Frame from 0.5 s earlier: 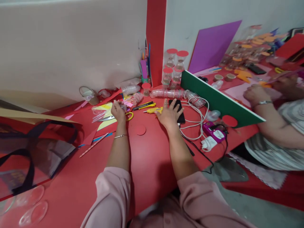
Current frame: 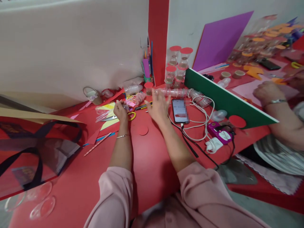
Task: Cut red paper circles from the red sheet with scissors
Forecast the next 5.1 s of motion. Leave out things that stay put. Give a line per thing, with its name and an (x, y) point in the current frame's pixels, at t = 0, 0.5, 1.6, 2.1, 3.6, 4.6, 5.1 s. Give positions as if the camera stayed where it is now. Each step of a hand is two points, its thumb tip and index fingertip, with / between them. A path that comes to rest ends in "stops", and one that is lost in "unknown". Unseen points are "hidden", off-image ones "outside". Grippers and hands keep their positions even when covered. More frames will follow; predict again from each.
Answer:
small clear plastic cup: (125, 108) (123, 107) (127, 104) (126, 102) (136, 101) stops
left hand: (116, 100)/(124, 103) (109, 100)/(121, 98) (121, 99)/(127, 97) (117, 98)/(125, 99) (136, 104)/(135, 94) (136, 103)/(134, 96) (136, 103)/(134, 97)
right hand: (146, 101)/(152, 91) (125, 109)/(120, 101) (128, 99)/(127, 99) (131, 95)/(133, 101) (140, 101)/(136, 96) stops

